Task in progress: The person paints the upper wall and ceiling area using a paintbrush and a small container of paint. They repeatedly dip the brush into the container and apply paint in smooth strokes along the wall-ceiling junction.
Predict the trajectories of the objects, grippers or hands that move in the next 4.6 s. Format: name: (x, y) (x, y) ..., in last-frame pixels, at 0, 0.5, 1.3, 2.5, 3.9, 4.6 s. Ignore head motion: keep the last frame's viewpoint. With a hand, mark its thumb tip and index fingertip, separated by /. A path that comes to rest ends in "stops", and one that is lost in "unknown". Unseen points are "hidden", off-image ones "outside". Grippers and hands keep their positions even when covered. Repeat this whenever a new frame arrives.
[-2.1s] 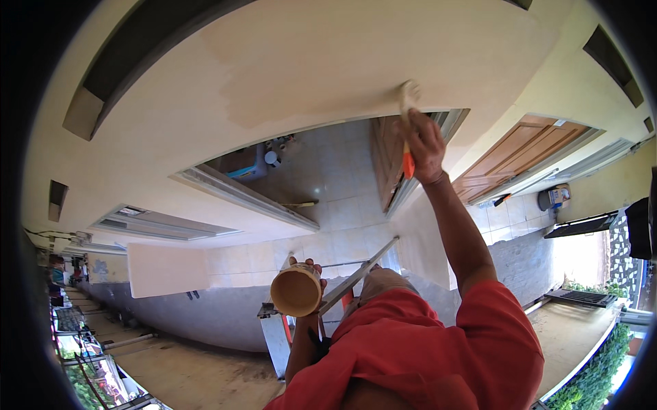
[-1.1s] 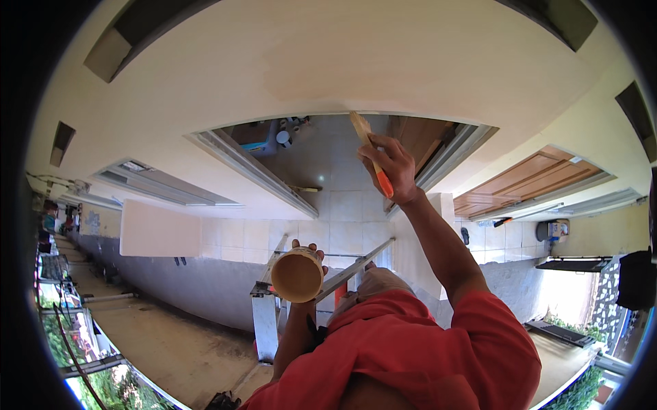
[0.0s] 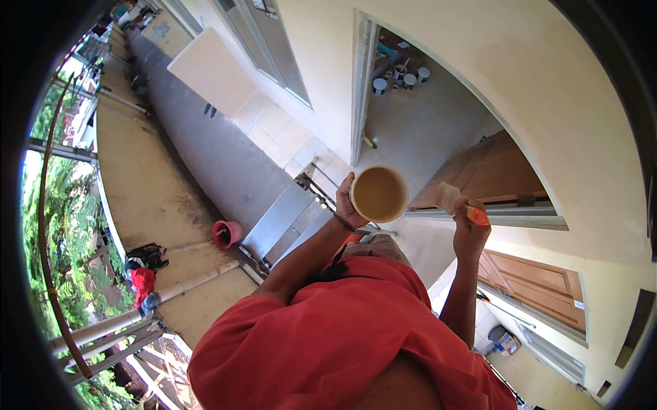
paintbrush with orange-tipped handle: (459, 205) (369, 182) (321, 171) (329, 159) (399, 168) (373, 150)
small round paint container: (378, 195) (321, 207) (289, 257) (261, 220) (349, 174) (347, 173)
left hand: (349, 172)/(376, 170) (284, 197)/(310, 182) (260, 269)/(267, 247) (251, 200)/(271, 176) (298, 157)/(335, 143) (298, 156)/(328, 143)
right hand: (457, 202)/(460, 200) (359, 184)/(363, 182) (317, 190)/(318, 174) (321, 167)/(322, 159) (384, 170)/(392, 155) (356, 155)/(363, 146)

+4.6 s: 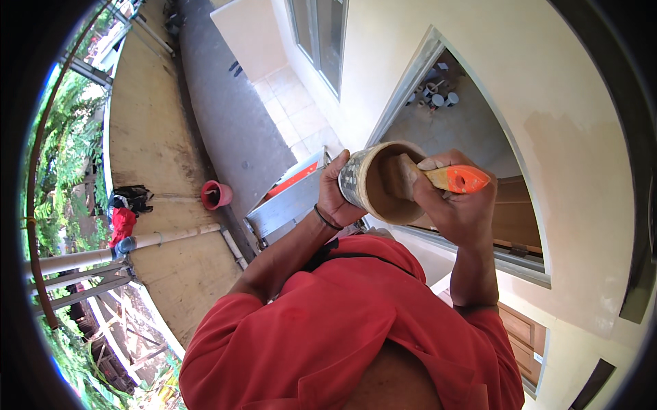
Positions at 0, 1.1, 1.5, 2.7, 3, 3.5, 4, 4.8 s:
paintbrush with orange-tipped handle: (433, 177) (464, 224) (462, 225) (482, 216) (478, 191) (471, 183) (469, 176) (546, 75)
small round paint container: (385, 182) (365, 183) (364, 183) (402, 181) (398, 171) (402, 168) (404, 164) (362, 173)
left hand: (342, 150)/(376, 148) (339, 156)/(370, 155) (339, 156)/(368, 155) (377, 145)/(412, 156) (368, 135)/(402, 143) (368, 135)/(404, 141) (381, 134)/(411, 140) (341, 148)/(366, 146)
right hand: (416, 175)/(426, 170) (449, 227)/(466, 222) (449, 229)/(464, 223) (476, 216)/(490, 212) (487, 192)/(490, 190) (505, 195)/(495, 187) (495, 192)/(487, 190) (547, 84)/(553, 81)

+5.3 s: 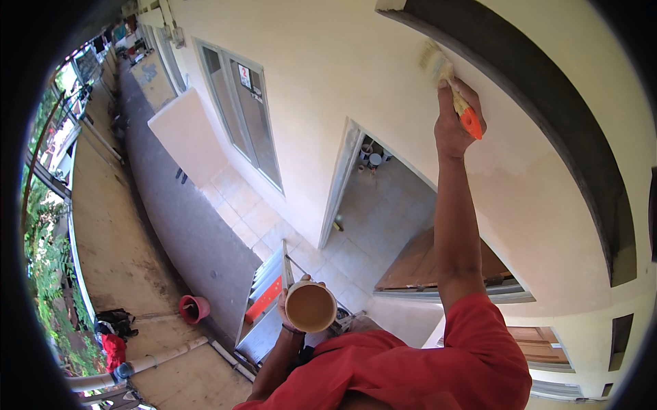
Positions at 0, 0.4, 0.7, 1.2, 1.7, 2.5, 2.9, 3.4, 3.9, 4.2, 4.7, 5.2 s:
paintbrush with orange-tipped handle: (452, 90) (494, 136) (442, 95) (504, 148) (518, 175) (548, 221) (471, 120) (558, 254) (463, 123) (386, 64) (357, 40) (386, 54)
small round paint container: (310, 306) (307, 306) (300, 305) (297, 305) (295, 304) (294, 304) (294, 303) (294, 306) (301, 308) (307, 310) stops
right hand: (442, 86)/(450, 82) (482, 127)/(490, 127) (433, 95)/(441, 89) (497, 138)/(506, 141) (513, 168)/(523, 171) (544, 204)/(550, 201) (459, 125)/(466, 113) (555, 243)/(560, 243) (451, 122)/(454, 111) (378, 69)/(375, 59) (351, 41)/(348, 35) (376, 51)/(376, 44)

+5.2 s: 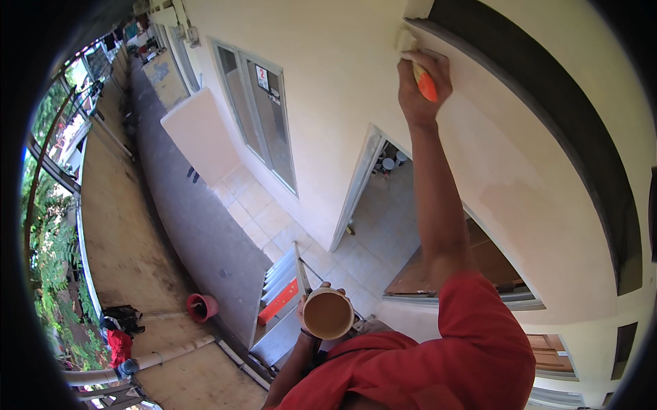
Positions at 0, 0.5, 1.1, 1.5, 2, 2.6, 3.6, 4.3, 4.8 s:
paintbrush with orange-tipped handle: (416, 64) (446, 90) (422, 71) (386, 59) (367, 99) (362, 92) (560, 253) (430, 90) (536, 174)
small round paint container: (327, 314) (328, 312) (330, 313) (332, 314) (332, 313) (333, 313) (323, 314) (320, 316) (314, 314)
right hand: (406, 60)/(407, 53) (432, 81)/(434, 76) (409, 68)/(407, 62) (378, 67)/(378, 65) (362, 105)/(364, 104) (364, 93)/(358, 90) (560, 242)/(564, 239) (428, 95)/(425, 78) (532, 164)/(537, 163)

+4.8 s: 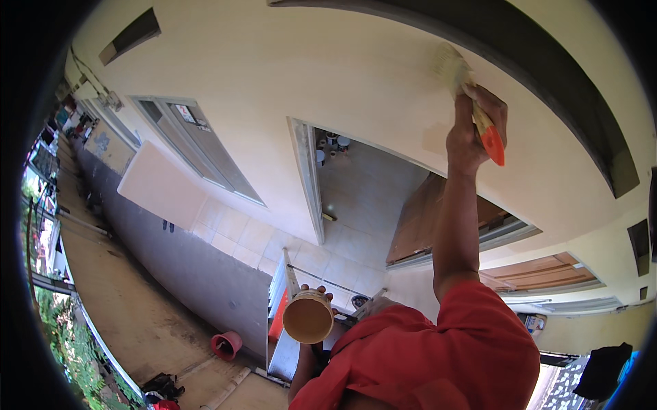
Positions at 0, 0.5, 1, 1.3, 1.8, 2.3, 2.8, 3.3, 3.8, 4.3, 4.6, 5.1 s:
paintbrush with orange-tipped handle: (472, 102) (575, 205) (417, 120) (437, 117) (541, 189) (467, 157) (531, 200) (572, 214) (526, 156) (600, 212) (604, 235) (529, 209)
small round paint container: (308, 318) (301, 314) (303, 315) (304, 314) (304, 315) (294, 309) (290, 309) (289, 307) (285, 304) stops
left hand: (290, 305)/(305, 286) (286, 302)/(303, 284) (287, 303)/(303, 285) (288, 302)/(304, 285) (289, 301)/(304, 285) (286, 296)/(299, 279) (285, 296)/(296, 281) stops
right hand: (464, 93)/(469, 90) (568, 188)/(572, 186) (411, 122)/(408, 110) (429, 116)/(431, 111) (535, 179)/(538, 177) (459, 159)/(466, 153) (523, 194)/(528, 189) (568, 208)/(573, 206) (519, 150)/(528, 147) (598, 207)/(601, 208) (602, 221)/(605, 224) (524, 210)/(530, 207)

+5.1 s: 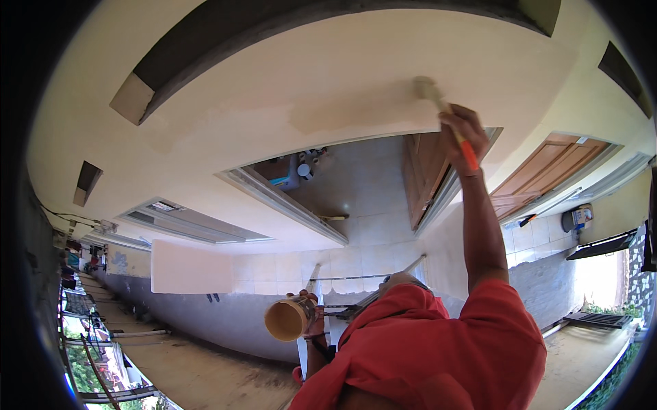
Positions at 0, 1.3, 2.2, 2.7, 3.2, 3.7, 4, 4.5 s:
paintbrush with orange-tipped handle: (448, 118) (419, 120) (373, 226) (313, 280) (306, 278) (310, 263) (303, 271) (293, 259)
small round paint container: (288, 319) (291, 319) (303, 282) (319, 281) (324, 283) (320, 280) (314, 279) (304, 273)
left hand: (284, 311)/(286, 295) (284, 310)/(288, 292) (281, 294)/(289, 273) (291, 292)/(300, 272) (293, 293)/(305, 272) (290, 292)/(302, 270) (284, 290)/(295, 268) (278, 285)/(287, 264)
right hand: (444, 122)/(445, 116) (416, 129)/(412, 121) (382, 219)/(382, 209) (307, 286)/(304, 280) (302, 287)/(300, 278) (303, 271)/(303, 262) (299, 275)/(297, 268) (288, 262)/(289, 257)

